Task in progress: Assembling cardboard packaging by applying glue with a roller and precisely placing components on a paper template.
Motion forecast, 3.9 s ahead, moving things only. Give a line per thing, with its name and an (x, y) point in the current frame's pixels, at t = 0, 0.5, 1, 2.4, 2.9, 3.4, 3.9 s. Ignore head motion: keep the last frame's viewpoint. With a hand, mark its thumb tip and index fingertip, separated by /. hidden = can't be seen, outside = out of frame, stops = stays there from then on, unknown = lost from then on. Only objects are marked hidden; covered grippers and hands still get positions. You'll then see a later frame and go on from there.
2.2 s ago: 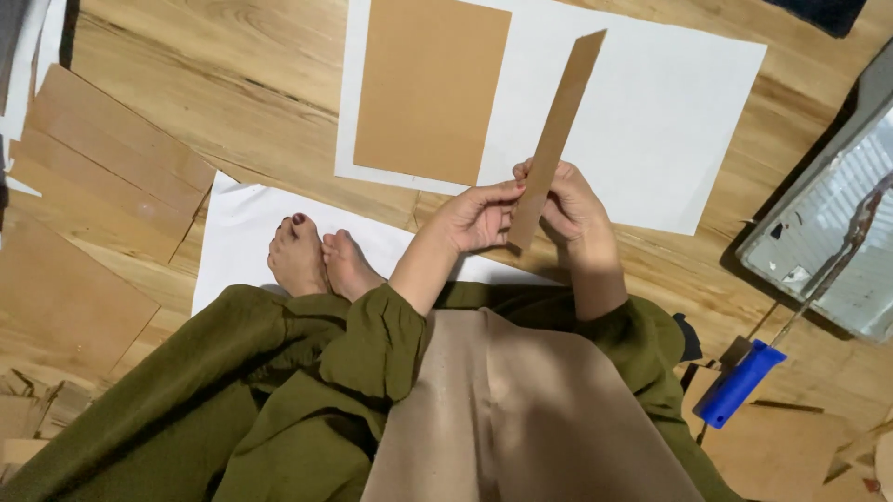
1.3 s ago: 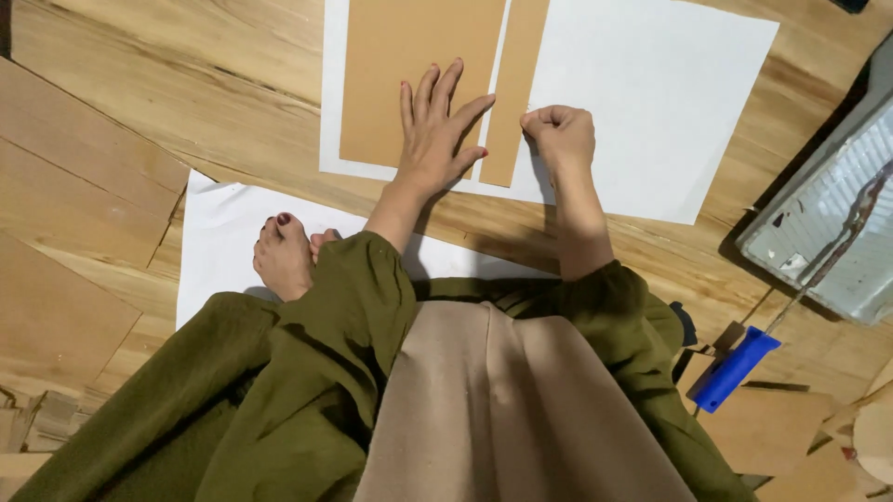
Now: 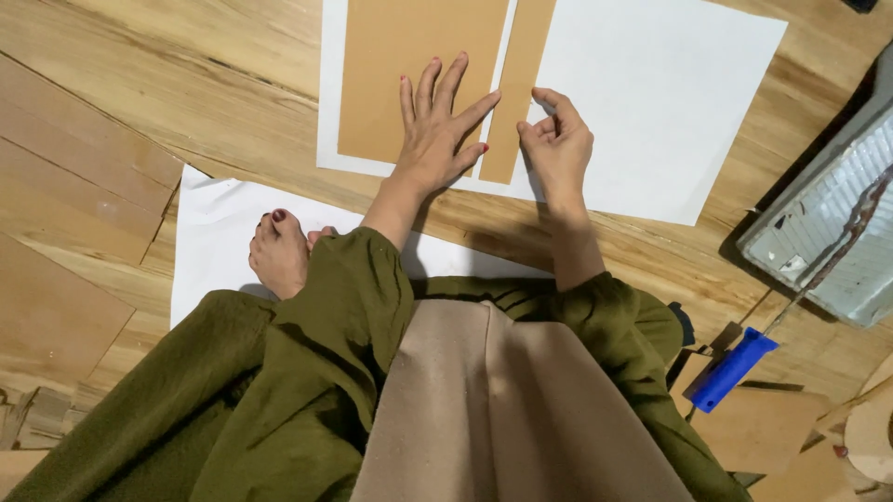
narrow brown cardboard strip: (518, 77) (518, 78) (518, 78) (519, 77) (503, 98) stops
left hand: (485, 147)/(497, 94) (485, 148)/(497, 95) (484, 147)/(496, 93) (483, 144)/(496, 90) (471, 108)/(463, 60) outside outside
right hand: (523, 127)/(535, 92) (524, 129)/(533, 93) (523, 128)/(534, 93) (522, 128)/(535, 92) (532, 126)/(553, 90) outside outside

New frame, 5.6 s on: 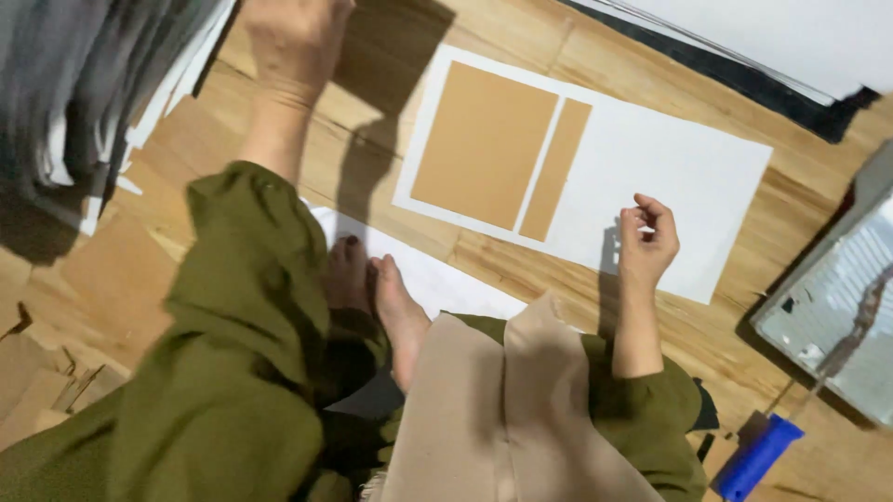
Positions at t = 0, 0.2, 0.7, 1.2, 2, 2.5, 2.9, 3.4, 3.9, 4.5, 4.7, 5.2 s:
narrow brown cardboard strip: (231, 166) (231, 166) (231, 166) (214, 163) (508, 129) (604, 207) (612, 192) (604, 178) (591, 177) stops
glue-coated brown cardboard panel: hidden (342, 45) (355, 67) stops
right hand: (626, 212)/(640, 196) (604, 217)/(608, 202) (595, 216)/(595, 205) (605, 218)/(605, 210) (597, 230)/(594, 218) (581, 252)/(582, 235) (599, 221)/(602, 230) (604, 212)/(604, 217) (595, 210)/(598, 218) (592, 218)/(600, 206) stops

